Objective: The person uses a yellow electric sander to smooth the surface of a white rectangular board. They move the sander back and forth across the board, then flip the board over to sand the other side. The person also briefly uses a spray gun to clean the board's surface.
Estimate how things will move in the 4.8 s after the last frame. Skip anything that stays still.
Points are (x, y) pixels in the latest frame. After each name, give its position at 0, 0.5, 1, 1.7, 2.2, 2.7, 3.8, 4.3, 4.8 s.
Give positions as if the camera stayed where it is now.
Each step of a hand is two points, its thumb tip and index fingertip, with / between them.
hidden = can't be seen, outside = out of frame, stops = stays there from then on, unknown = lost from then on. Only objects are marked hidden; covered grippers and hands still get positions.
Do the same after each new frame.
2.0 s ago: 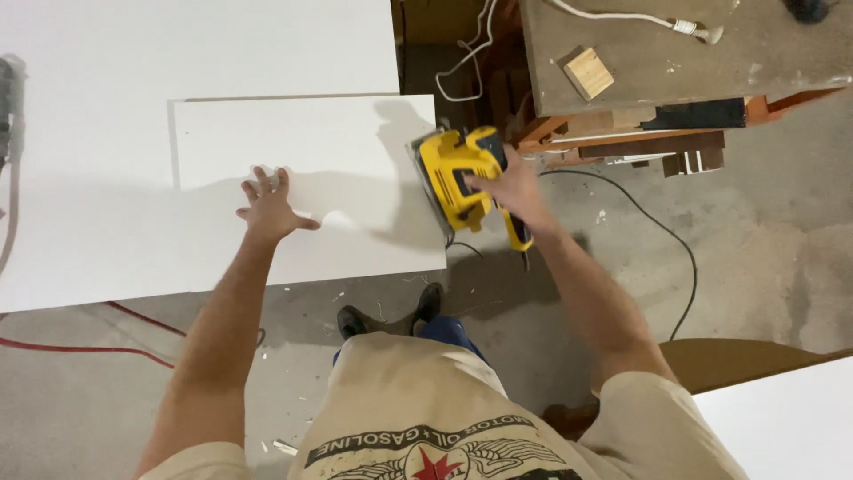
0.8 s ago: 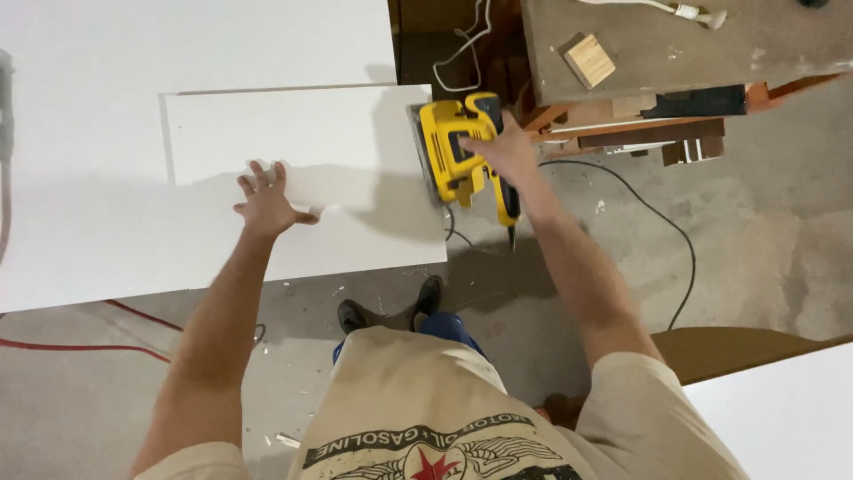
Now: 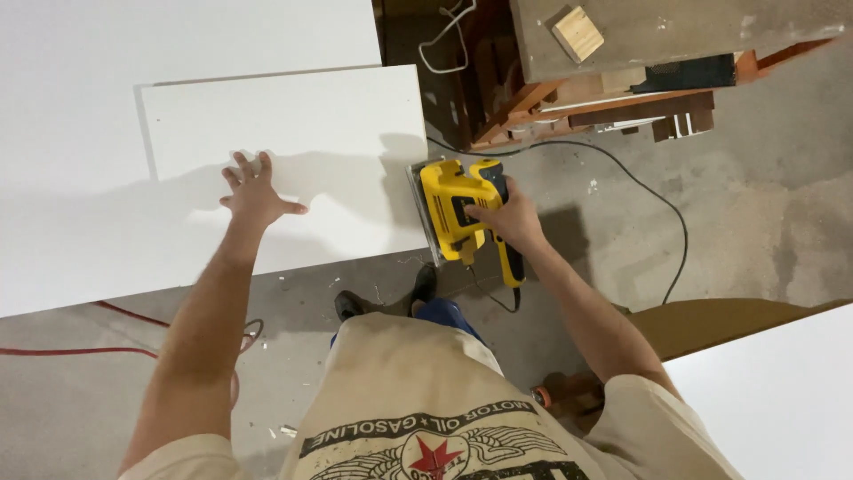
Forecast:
yellow electric sander: (462, 211) (447, 87) (501, 198) (531, 224) (524, 233) (520, 232) (504, 232) (509, 247) (504, 246)
white rectangular board: (293, 171) (293, 171) (297, 174) (272, 197) (234, 207) (255, 198) (267, 224) (261, 218) (256, 226)
left hand: (305, 209)/(262, 154) (309, 211)/(265, 155) (296, 205)/(275, 188) (305, 285)/(303, 294) (216, 280)/(234, 304) (220, 277)/(232, 306) (205, 296)/(206, 337) (310, 284)/(258, 253) (304, 290)/(330, 262)
right hand: (459, 212)/(496, 183) (441, 78)/(472, 54) (501, 202)/(536, 173) (531, 223)/(567, 203) (534, 229)/(555, 211) (517, 235)/(556, 210) (498, 233)/(537, 205) (505, 248)/(547, 224) (499, 245)/(548, 222)

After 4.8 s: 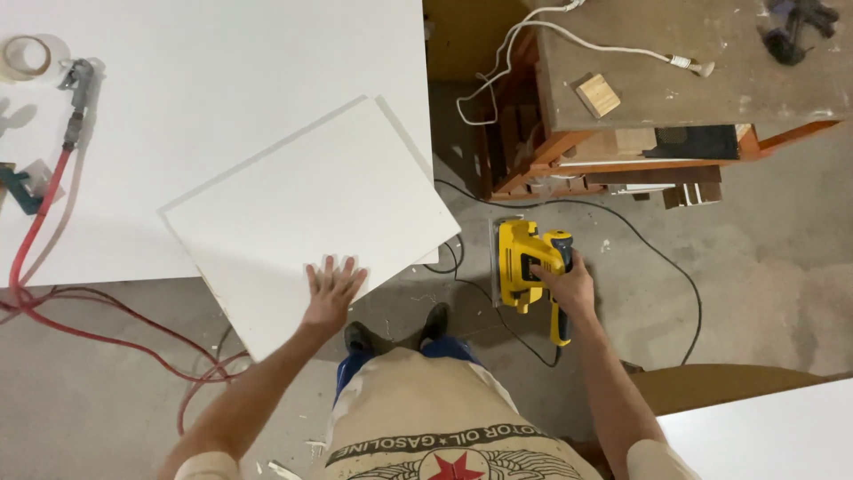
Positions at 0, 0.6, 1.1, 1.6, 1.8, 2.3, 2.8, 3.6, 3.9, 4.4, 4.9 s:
yellow electric sander: (530, 268) (519, 258) (531, 209) (488, 140) (480, 136) (488, 188) (483, 153) (494, 203) (491, 157) (482, 146) (494, 236)
white rectangular board: (311, 227) (317, 213) (338, 210) stops
left hand: (337, 298)/(368, 269) (314, 292)/(352, 278) (371, 247)/(360, 200) (378, 232)/(362, 174) stops
right hand: (527, 264)/(571, 251) (516, 259)/(559, 239) (537, 205)/(557, 180) (491, 135)/(511, 109) (483, 134)/(500, 109) (492, 185)/(505, 165) (482, 150)/(500, 129) (500, 200)/(514, 177) (491, 150)/(511, 136) (484, 139)/(502, 122) (498, 233)/(515, 216)

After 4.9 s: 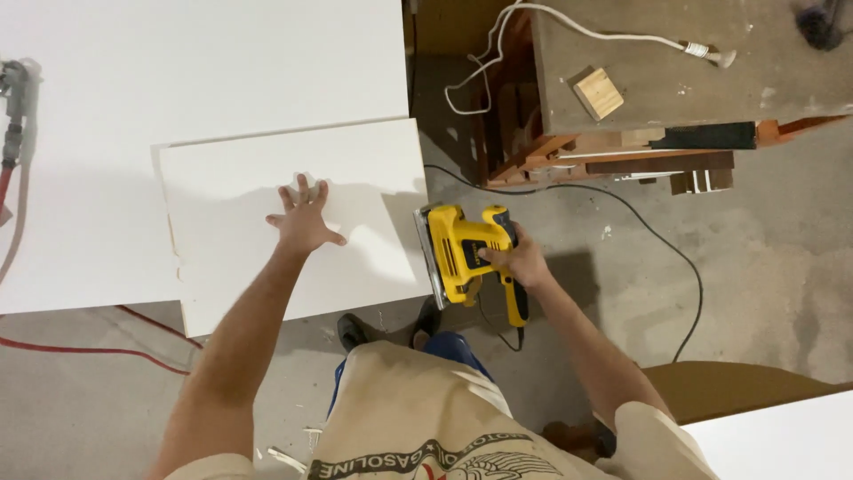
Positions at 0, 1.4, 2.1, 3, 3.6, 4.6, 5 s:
yellow electric sander: (468, 255) (469, 190) (466, 161) (469, 185) (456, 193) (480, 280) (497, 257)
left hand: (344, 244)/(322, 183) (348, 244)/(327, 182) (346, 244)/(327, 182) (344, 243)/(326, 182) (346, 244)/(326, 184) (346, 245)/(324, 186) (454, 297)/(451, 285)
right hand: (470, 255)/(492, 231) (480, 172)/(489, 174) (475, 144)/(490, 143) (475, 168)/(489, 167) (450, 195)/(479, 163) (478, 298)/(517, 263) (503, 294)/(535, 255)

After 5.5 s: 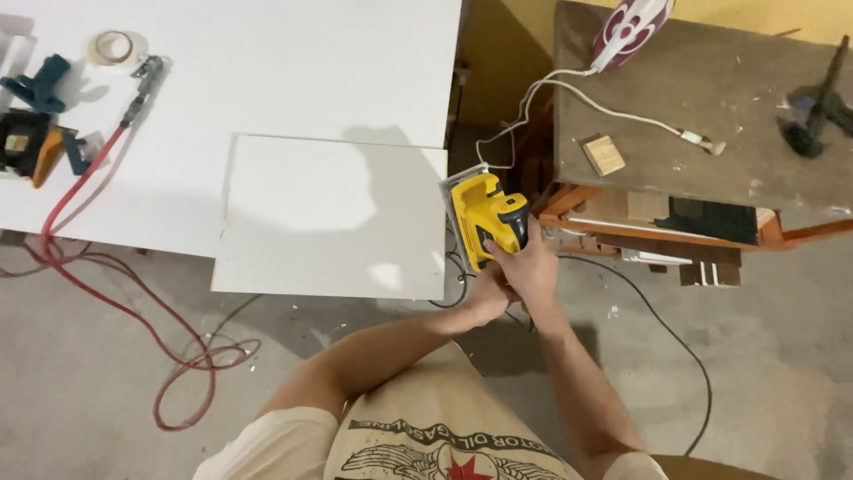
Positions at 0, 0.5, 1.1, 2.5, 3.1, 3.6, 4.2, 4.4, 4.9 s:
yellow electric sander: (488, 220) (436, 120) (389, 81) (389, 68) stops
metal spray gun with red hose: (143, 85) (143, 85) (143, 85) (143, 85) (142, 57) (106, 82) (149, 130) (169, 201) (312, 158)
left hand: (527, 287)/(520, 287) (352, 315)/(347, 312) (227, 303)/(234, 312) (174, 267)/(174, 275) (155, 89)/(138, 63) (138, 83)/(141, 93) (183, 138)/(179, 147) (187, 222)/(190, 224) (334, 167)/(330, 174)
right hand: (484, 240)/(527, 216) (439, 135)/(454, 90) (372, 76)/(378, 36) (320, 300)/(334, 272) (285, 322)/(291, 324) (246, 322)/(255, 331) (240, 334)/(254, 341) (245, 333)/(259, 340) (279, 336)/(288, 340)

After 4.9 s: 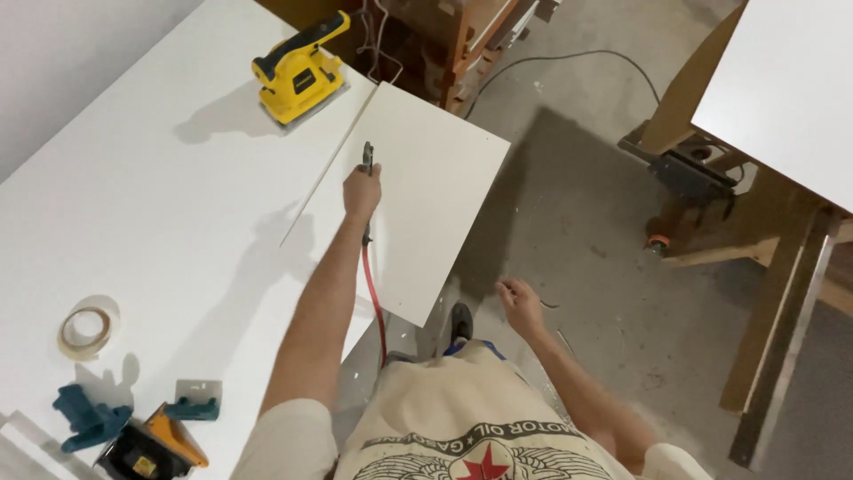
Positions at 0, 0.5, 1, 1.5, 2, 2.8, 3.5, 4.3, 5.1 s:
white rectangular board: (399, 200) (399, 200) (399, 200) (399, 200) (399, 200) (406, 191) (398, 176) (380, 205) (379, 211)
metal spray gun with red hose: (368, 173) (338, 143) (311, 274) (402, 270) (216, 324) (234, 326) (244, 318) stops
left hand: (379, 166)/(377, 179) (347, 135)/(346, 150) (322, 264)/(320, 275) (419, 270)/(407, 277) (232, 320)/(194, 319) (271, 330)/(228, 329) (331, 297)/(348, 309) (372, 295)/(331, 312) (403, 304)/(371, 290)
right hand: (498, 282)/(499, 284) (517, 262)/(517, 265) (484, 272)/(486, 271) (466, 307)/(468, 305) (463, 264)/(442, 239) (458, 221)/(438, 209) (342, 134)/(347, 99) (310, 185)/(312, 163) (360, 169)/(355, 145)

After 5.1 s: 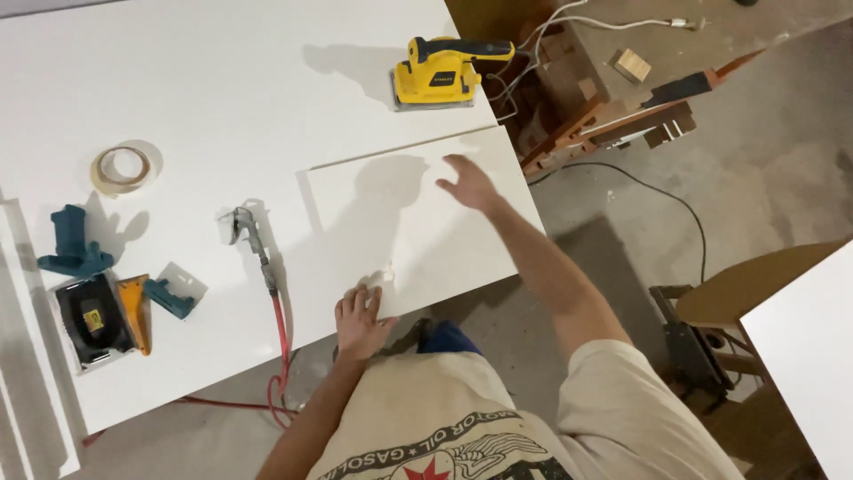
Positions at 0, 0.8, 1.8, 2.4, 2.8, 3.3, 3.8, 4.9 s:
yellow electric sander: (440, 75) (441, 64) (434, 155) (443, 179) (384, 151) (427, 176) (359, 173) (403, 190)
left hand: (397, 317)/(378, 288) (485, 277)/(487, 249) (435, 170)/(418, 129) (451, 195)/(418, 173) (389, 165)/(360, 134) (439, 191)/(404, 163) (369, 191)/(335, 158) (413, 205)/(379, 176)
right hand: (437, 182)/(445, 159) (461, 71)/(475, 51) (445, 162)/(439, 126) (455, 152)/(475, 165) (399, 118)/(419, 132) (441, 146)/(460, 158) (373, 137)/(397, 150) (415, 158)/(434, 168)

